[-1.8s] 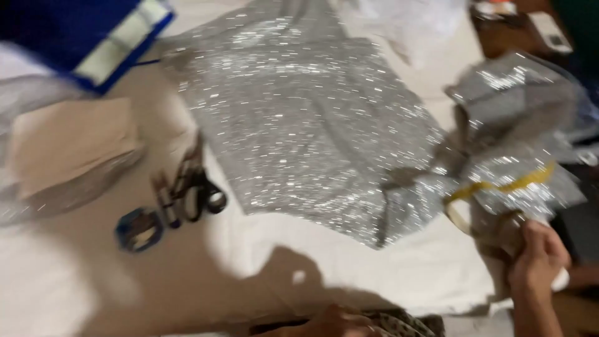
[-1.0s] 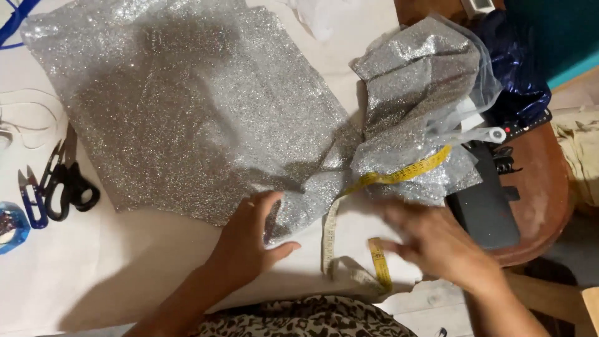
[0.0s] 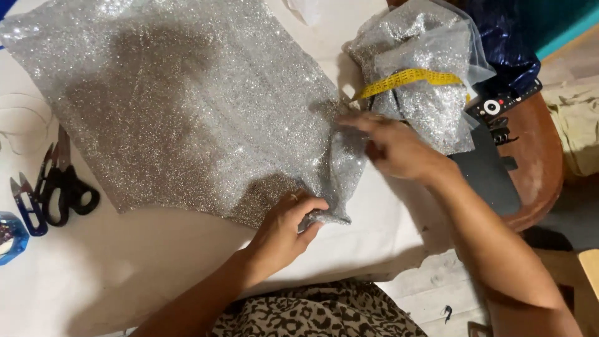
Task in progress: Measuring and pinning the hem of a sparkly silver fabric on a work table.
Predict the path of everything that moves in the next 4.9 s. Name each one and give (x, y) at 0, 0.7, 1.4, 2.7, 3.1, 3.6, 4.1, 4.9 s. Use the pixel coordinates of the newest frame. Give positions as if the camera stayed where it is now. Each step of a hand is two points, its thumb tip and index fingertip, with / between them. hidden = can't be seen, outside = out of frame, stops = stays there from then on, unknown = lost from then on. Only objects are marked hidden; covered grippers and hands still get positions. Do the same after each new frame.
large sparkly silver fabric piece: (192, 112) (201, 117) (193, 135) (209, 142) stops
yellow measuring tape: (384, 86) (384, 86) (384, 86) (384, 86) (370, 98) (366, 103) (366, 105) (367, 122)
red-headed sewing pin: hidden (292, 228) hidden (233, 241) stops
left hand: (318, 225)/(329, 206) (282, 206)/(298, 214) (212, 193)/(227, 193) (336, 277)/(335, 243) (326, 255)/(324, 245) (333, 263)/(328, 242) (331, 261)/(317, 253) (324, 259)/(325, 248)
right hand: (368, 145)/(336, 124) (380, 196)/(381, 190) (349, 239)/(345, 223) (372, 259)/(368, 248) (356, 200)/(357, 194) (358, 226)/(345, 214) (346, 221)/(334, 207) (357, 233)/(349, 236)

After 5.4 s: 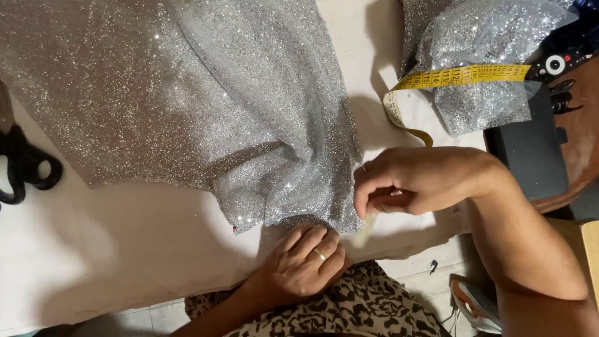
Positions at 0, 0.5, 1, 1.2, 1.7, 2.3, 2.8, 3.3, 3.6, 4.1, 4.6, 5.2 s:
large sparkly silver fabric piece: (197, 103) (197, 103) (197, 103) (197, 103) (197, 103) (197, 103) (159, 78) (157, 80) (158, 76) (154, 79) stops
yellow measuring tape: (407, 82) (407, 84) (408, 83) (406, 83) (404, 84) (403, 91) (383, 116) (371, 116) (337, 120) (339, 118) (339, 120) (346, 122)
left hand: (342, 250)/(336, 248) (347, 251)/(351, 233) (356, 260)/(350, 226) (359, 267)/(352, 228) (359, 272)/(352, 226) (244, 252)/(209, 233) (230, 174)/(234, 151) (226, 176)/(235, 158) (220, 168)/(237, 148) (211, 178)/(233, 151) (223, 193)/(230, 150) (224, 186)/(230, 152)
right hand: (379, 207)/(364, 220) (356, 204)/(347, 203) (360, 188)/(350, 187) (354, 183)/(346, 182) (350, 184)/(343, 183) (391, 204)/(383, 205) (263, 162)/(245, 150) (263, 156)/(254, 141) (261, 200)/(252, 191) (248, 176)/(254, 162) (249, 174)/(257, 160) (251, 166)/(253, 148)

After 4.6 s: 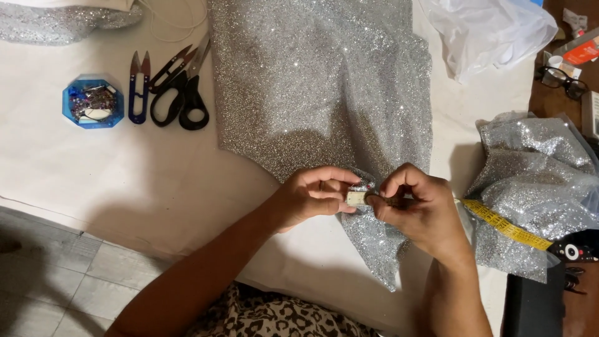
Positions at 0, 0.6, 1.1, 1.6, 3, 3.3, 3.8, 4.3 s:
large sparkly silver fabric piece: (323, 108) (323, 109) (323, 110) (324, 109) (334, 77) (337, 73) (325, 74) (331, 81)
bundle of silver fabric and tulle scraps: (533, 187) (533, 187) (533, 187) (533, 187) (533, 187) (567, 160) (571, 97) (549, 114)
yellow measuring tape: (475, 207) (479, 212) (479, 211) (477, 211) (518, 217) (517, 172) (544, 70) (546, 103)
left hand: (342, 209)/(357, 182) (343, 204)/(356, 183) (339, 202)/(355, 184) (347, 202)/(356, 180) (339, 197)/(341, 180) (335, 194)/(337, 178) (334, 192)/(337, 177) (338, 204)/(343, 187)
right hand: (369, 206)/(386, 200) (374, 201)/(385, 190) (369, 199)/(381, 188) (366, 199)/(379, 188) (468, 233)/(551, 219) (494, 182)/(506, 184) (489, 110)/(539, 82) (486, 210)/(493, 191)

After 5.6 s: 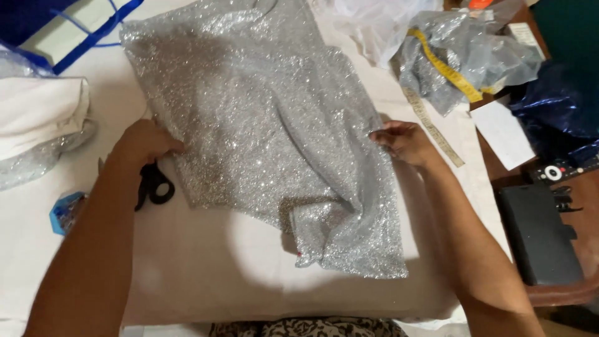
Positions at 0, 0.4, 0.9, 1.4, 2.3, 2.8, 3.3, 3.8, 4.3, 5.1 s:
large sparkly silver fabric piece: (271, 131) (290, 133) (285, 125) stops
left hand: (185, 150)/(164, 153) (163, 59)/(143, 46) (275, 201)/(290, 163) (314, 214)/(314, 216) (304, 206)/(310, 209) (305, 207)/(311, 211) (305, 207)/(310, 213) (321, 218)/(311, 206) (315, 210)/(319, 203) (316, 209)/(319, 202)
right hand: (375, 138)/(382, 134) (389, 110)/(392, 111) (388, 180)/(378, 165) (330, 214)/(322, 204) (329, 215)/(328, 210) (331, 207)/(329, 207) (334, 198)/(332, 199) (333, 193)/(330, 192) (334, 192)/(329, 188) (332, 197)/(329, 193)

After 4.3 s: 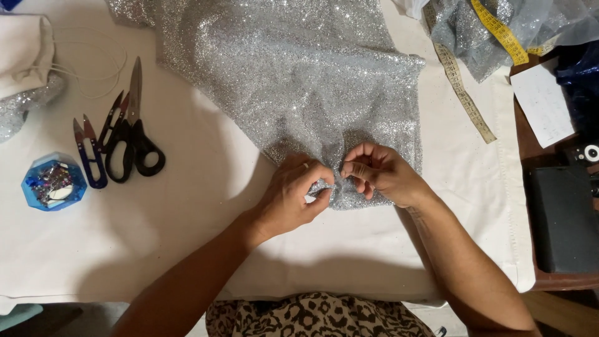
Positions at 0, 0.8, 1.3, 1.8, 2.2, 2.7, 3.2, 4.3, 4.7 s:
large sparkly silver fabric piece: (292, 90) (293, 89) (292, 90) (292, 90) (291, 88) (292, 89) (296, 87) (304, 87) (302, 82)
red-headed sewing pin: hidden hidden hidden hidden hidden hidden (351, 163) (479, 187) (474, 189)
left hand: (327, 189)/(333, 183) (327, 188)/(332, 182) (335, 196)/(332, 186) (334, 190)/(338, 185) (332, 189)/(335, 184) (333, 205)/(319, 196) (327, 197)/(323, 192) (333, 208)/(312, 208) (406, 251)/(407, 206)
right hand: (349, 169)/(343, 163) (346, 174)/(342, 169) (343, 180)/(341, 174) (342, 176)/(341, 170) (341, 186)/(341, 179) (333, 186)/(313, 179) (330, 175)/(319, 175) (424, 213)/(422, 202) (417, 184)/(411, 178)

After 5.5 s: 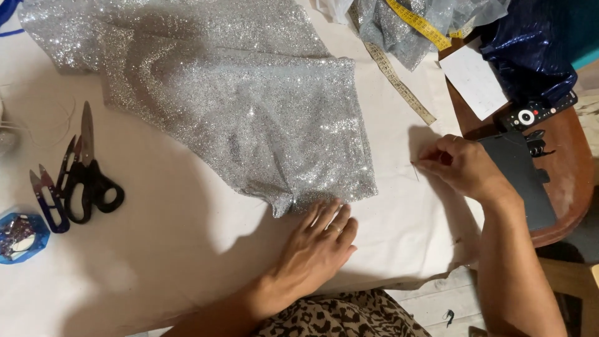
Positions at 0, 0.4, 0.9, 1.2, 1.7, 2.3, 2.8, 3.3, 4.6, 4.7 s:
large sparkly silver fabric piece: (239, 98) (241, 101) (220, 77) (218, 76) (218, 76) (214, 79) (214, 79) (218, 88) (230, 100) (230, 101)
red-headed sewing pin: (415, 170) hidden hidden hidden hidden (401, 175) stops
left hand: (354, 249)/(351, 219) (283, 225)/(293, 214) (257, 127)/(259, 124) (257, 126)/(255, 122) (255, 127)/(253, 125) (254, 126)/(255, 128) (255, 136)/(260, 130) (269, 178)/(278, 170) (268, 190)/(276, 189) (268, 190)/(276, 190)
right hand: (421, 168)/(427, 161) (362, 203)/(353, 188) (345, 105)/(343, 98) (345, 120)/(345, 97) (352, 112)/(349, 97) (276, 154)/(282, 129) (293, 147)/(297, 127) (319, 180)/(317, 150) (319, 180)/(323, 185) (319, 180)/(323, 185)

